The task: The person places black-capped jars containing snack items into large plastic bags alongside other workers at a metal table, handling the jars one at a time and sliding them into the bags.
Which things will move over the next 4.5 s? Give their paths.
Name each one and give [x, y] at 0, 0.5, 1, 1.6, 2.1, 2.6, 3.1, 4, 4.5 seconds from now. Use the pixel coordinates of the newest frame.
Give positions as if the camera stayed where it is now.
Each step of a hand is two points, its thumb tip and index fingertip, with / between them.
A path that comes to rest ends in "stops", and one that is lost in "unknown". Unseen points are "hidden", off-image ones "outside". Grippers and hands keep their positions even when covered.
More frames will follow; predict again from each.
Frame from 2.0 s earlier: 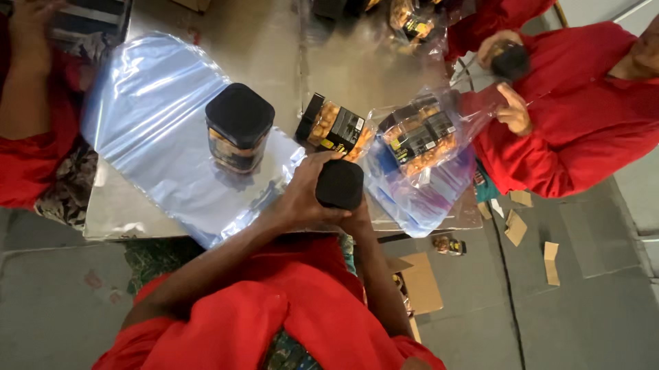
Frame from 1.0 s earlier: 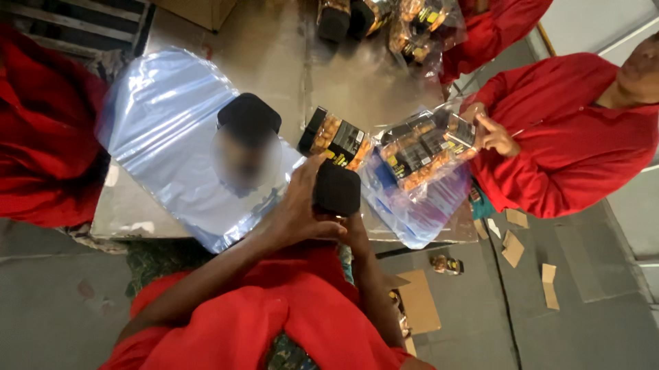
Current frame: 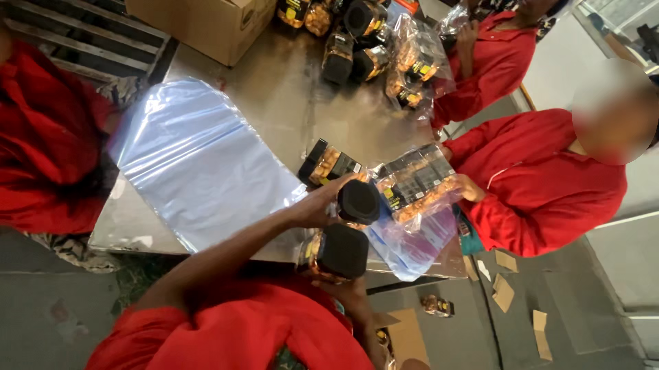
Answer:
black-capped snack jar: [334, 254] [294, 241] [275, 179] [270, 239] [277, 215] [246, 196] [210, 156] [196, 135] [201, 119]
large clear plastic bag: [204, 166] [204, 166] [194, 165] [206, 163] [200, 162] [208, 158] [214, 154] [202, 157] [215, 167]
left hand: [348, 226]/[356, 174] [233, 241]/[224, 229] [233, 232]/[231, 224] [220, 226]/[231, 205] [216, 227]/[229, 182] [224, 223]/[236, 181] [228, 219]/[247, 187] [257, 230]/[274, 207] [276, 257]/[291, 229]
right hand: [318, 286]/[324, 259] [285, 273]/[288, 242] [254, 203]/[289, 172] [268, 259]/[291, 202] [273, 232]/[291, 189] [261, 194]/[260, 174] [238, 157]/[230, 146] [175, 175]/[210, 123] [178, 168]/[210, 120]

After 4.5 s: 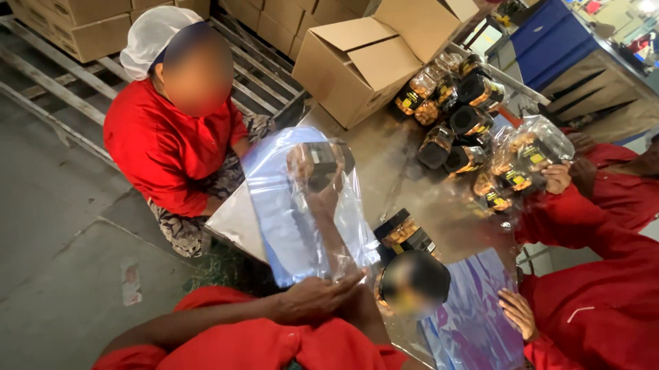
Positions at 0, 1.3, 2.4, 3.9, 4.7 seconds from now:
black-capped snack jar: [317, 164] [309, 146] stops
black-capped snack jar: [411, 285] [411, 285] [408, 284] [398, 279] [399, 283]
left hand: [331, 305]/[354, 284] [360, 312]/[384, 270] [398, 308]/[416, 252] [395, 297]/[424, 249] [401, 306]/[416, 252]
right hand: [284, 195]/[323, 167] [440, 307]/[450, 299] [416, 295]/[443, 277] [373, 293]/[416, 273] [382, 286]/[412, 273]

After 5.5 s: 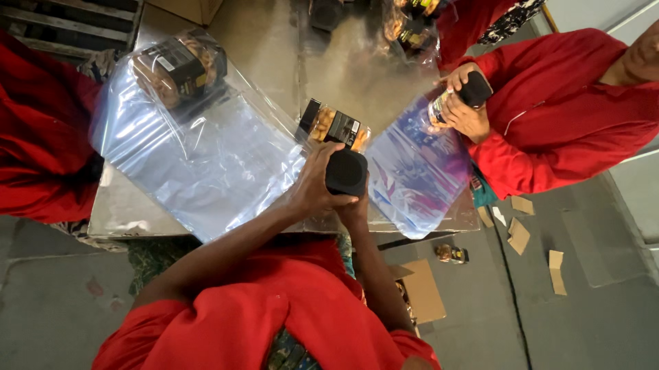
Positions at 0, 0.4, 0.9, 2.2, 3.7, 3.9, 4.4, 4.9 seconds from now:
black-capped snack jar: [344, 177] [343, 176] [331, 182] [308, 230] [268, 226] [272, 210] [219, 134] [204, 102]
large clear plastic bag: [204, 129] [204, 129] [204, 129] [202, 141] [197, 150] [201, 151] [201, 141] [204, 135]
left hand: [352, 200]/[341, 144] [351, 202]/[338, 139] [302, 182]/[304, 154] [237, 211]/[235, 205] [257, 202]/[254, 183] [255, 206]/[258, 177] [258, 218]/[268, 185] [258, 218]/[266, 187]
right hand: [326, 188]/[351, 165] [321, 192]/[350, 162] [342, 215]/[368, 171] [348, 223]/[326, 219] [305, 206]/[291, 185] [302, 195]/[297, 170] [244, 123]/[237, 119] [211, 107]/[236, 98]

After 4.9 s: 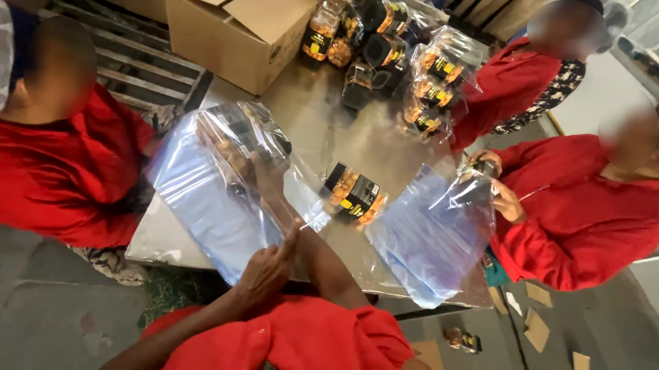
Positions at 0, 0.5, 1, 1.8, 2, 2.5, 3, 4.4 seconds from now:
black-capped snack jar: [355, 193] [355, 193] [349, 184] [354, 224] [352, 224] [359, 224] [364, 225] [353, 233]
left hand: [281, 256]/[293, 228] [275, 258]/[290, 228] [306, 272]/[318, 251] [353, 250]/[342, 190] [353, 250]/[346, 192] [366, 245]/[342, 193] [363, 254]/[347, 192] [347, 262]/[352, 194]
right hand: [252, 155]/[272, 150] [320, 213]/[335, 195] [345, 210]/[373, 175] [361, 250]/[370, 234] [370, 238]/[382, 206] [342, 226]/[372, 204] [349, 247]/[364, 206] [354, 264]/[348, 219]

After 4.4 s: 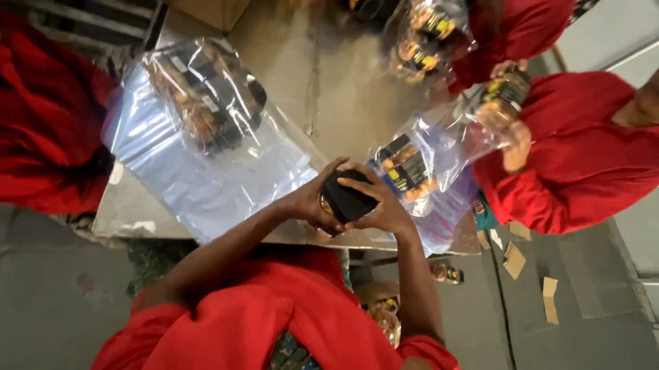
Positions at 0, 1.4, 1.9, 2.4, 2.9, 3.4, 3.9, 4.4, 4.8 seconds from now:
black-capped snack jar: [346, 199] [348, 198] [352, 195] [351, 194] [343, 195] [325, 241] [281, 169] [252, 143] [241, 142]
large clear plastic bag: [218, 131] [218, 131] [218, 131] [218, 131] [218, 131] [218, 142] [228, 138] [230, 139] [225, 128]
left hand: [339, 229]/[345, 156] [354, 224]/[340, 171] [352, 223]/[345, 167] [346, 223]/[348, 162] [299, 225]/[312, 212] [263, 202]/[271, 179] [267, 213]/[283, 184] [270, 221]/[283, 198] [216, 182]/[194, 146]
right hand: [347, 232]/[341, 184] [331, 220]/[351, 179] [375, 199]/[378, 169] [348, 224]/[380, 179] [328, 222]/[342, 192] [348, 235]/[326, 226] [299, 162]/[287, 157] [264, 160]/[274, 137] [324, 148]/[328, 142]

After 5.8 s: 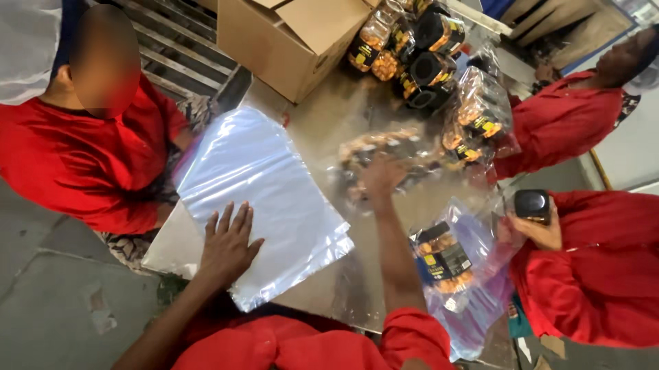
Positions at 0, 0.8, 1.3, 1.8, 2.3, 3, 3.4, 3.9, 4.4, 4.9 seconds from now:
black-capped snack jar: [415, 152] [452, 187] stops
black-capped snack jar: [388, 160] [425, 182] stops
black-capped snack jar: [359, 170] [397, 177] stops
large clear plastic bag: [383, 164] [420, 182] stops
left hand: [261, 240]/[248, 208] [110, 189]/[66, 155] [92, 175]/[59, 142] [90, 179]/[56, 149] [133, 242]/[131, 240] [270, 109]/[293, 96] [379, 46]/[397, 69] [363, 204]/[370, 172] [310, 235]/[304, 205] [311, 237]/[305, 206]
right hand: [351, 165]/[386, 141] [352, 216]/[361, 199] [345, 241]/[354, 228] [348, 238]/[355, 226] [351, 237]/[358, 224] [350, 238]/[359, 227] [351, 233]/[360, 222] [347, 235]/[356, 225] stops

